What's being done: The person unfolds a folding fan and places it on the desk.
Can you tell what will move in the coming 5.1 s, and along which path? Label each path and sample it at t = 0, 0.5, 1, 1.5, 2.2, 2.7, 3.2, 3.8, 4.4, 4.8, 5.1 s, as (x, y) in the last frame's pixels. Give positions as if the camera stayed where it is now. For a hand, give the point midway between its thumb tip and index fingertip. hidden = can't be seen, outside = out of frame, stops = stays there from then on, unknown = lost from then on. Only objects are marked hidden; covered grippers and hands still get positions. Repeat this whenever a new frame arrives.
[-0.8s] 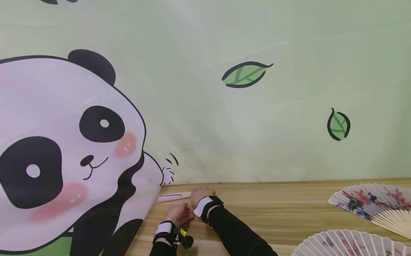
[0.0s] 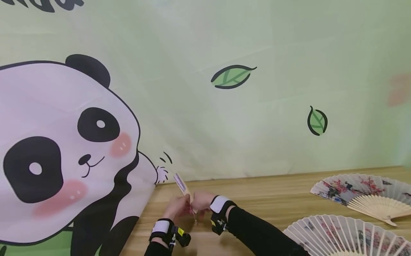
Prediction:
white floral folding fan with bamboo ribs: (186, 193) (217, 168) (248, 167) (262, 170) (262, 177) (260, 177) (259, 177) (259, 174) (260, 170) stops
left hand: (190, 193) (217, 172) (245, 172) (256, 171) (257, 178) (256, 178) (255, 178) (254, 176) (252, 175) stops
right hand: (192, 202) (214, 181) (243, 170) (257, 171) (259, 172) (258, 171) (258, 170) (261, 168) stops

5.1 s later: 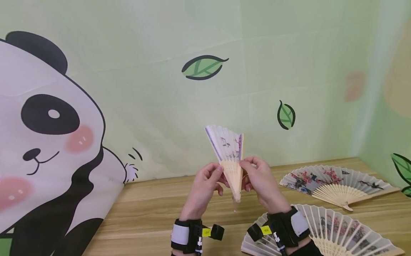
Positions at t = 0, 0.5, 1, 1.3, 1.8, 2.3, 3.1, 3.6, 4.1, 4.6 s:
white floral folding fan with bamboo ribs: (231, 160) (229, 158) (230, 156) (231, 154) (229, 150) (228, 148) (226, 145) (226, 144) stops
left hand: (221, 165) (218, 164) (217, 162) (216, 162) (212, 159) (210, 157) (204, 156) (201, 155) stops
right hand: (234, 160) (237, 159) (239, 159) (243, 158) (245, 157) (247, 156) (250, 155) (251, 154) (252, 153) (253, 151)

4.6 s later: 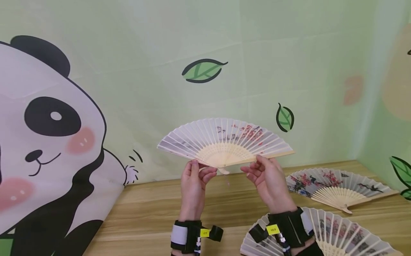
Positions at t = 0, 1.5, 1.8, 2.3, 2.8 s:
white floral folding fan with bamboo ribs: (224, 144) (224, 150) (226, 156) (223, 167) (215, 183)
left hand: (198, 157) (195, 161) (182, 164) (167, 175) (165, 189)
right hand: (252, 153) (251, 157) (250, 158) (243, 165) (236, 181)

